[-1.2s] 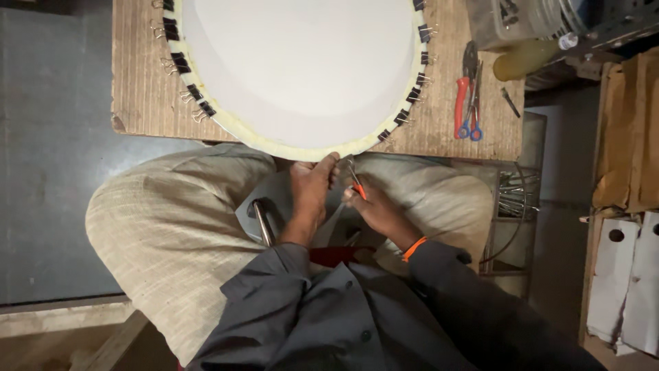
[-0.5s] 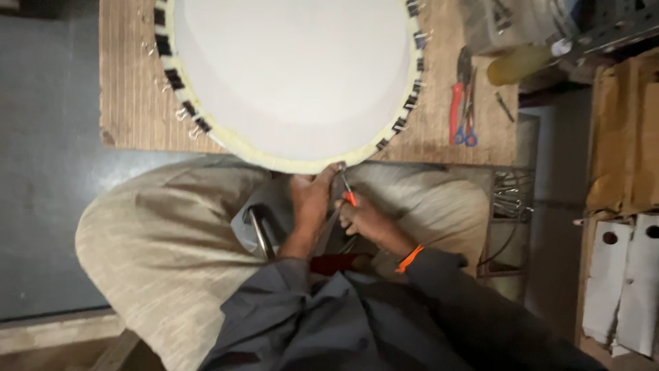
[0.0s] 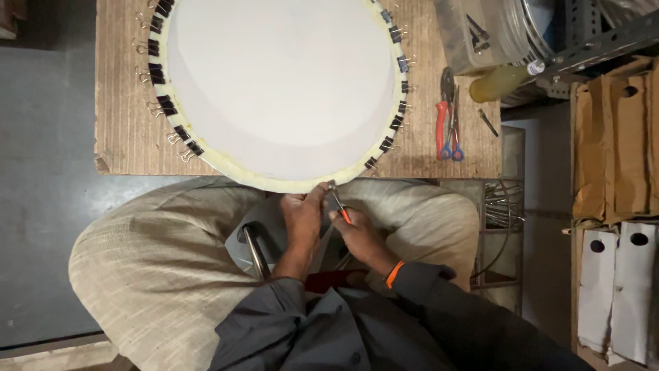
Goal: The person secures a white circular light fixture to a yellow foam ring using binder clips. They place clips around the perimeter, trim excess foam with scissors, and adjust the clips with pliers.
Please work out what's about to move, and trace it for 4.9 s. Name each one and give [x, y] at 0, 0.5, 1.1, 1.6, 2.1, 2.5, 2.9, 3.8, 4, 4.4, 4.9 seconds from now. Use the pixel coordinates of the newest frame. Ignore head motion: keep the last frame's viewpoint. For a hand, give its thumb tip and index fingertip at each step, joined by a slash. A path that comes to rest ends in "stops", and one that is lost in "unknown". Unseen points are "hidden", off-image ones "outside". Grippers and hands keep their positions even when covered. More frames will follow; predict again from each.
white round fixture with yellow rim and binder clips: [279, 70] [285, 66] [278, 71] [287, 68] [282, 75] [279, 75] [283, 67] [284, 71] [288, 68] [296, 71] [291, 74]
left hand: [323, 184]/[325, 192] [314, 180]/[315, 193] [315, 178]/[315, 191] [310, 179]/[310, 192] [314, 178]/[314, 189] [321, 181]/[321, 192] [319, 178]/[318, 190] [313, 176]/[315, 197] stops
right hand: [333, 214]/[342, 227] [337, 215]/[337, 213] [330, 208]/[340, 220] [339, 214]/[338, 211] [331, 214]/[338, 225] [331, 213]/[340, 227] [334, 213]/[344, 227] [329, 211]/[340, 226] [329, 211]/[340, 225] [337, 218]/[333, 213] [330, 216]/[327, 210]

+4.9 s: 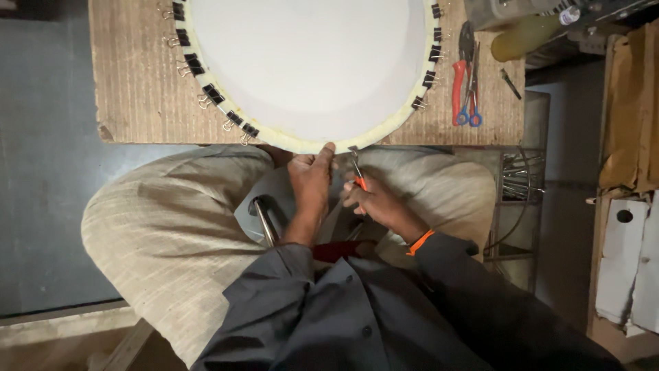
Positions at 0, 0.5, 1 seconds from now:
white round fixture with yellow rim and binder clips: [307, 31] [304, 32] [316, 17]
right hand: [347, 186]/[345, 181] [346, 180]/[355, 196] [348, 179]/[350, 185]

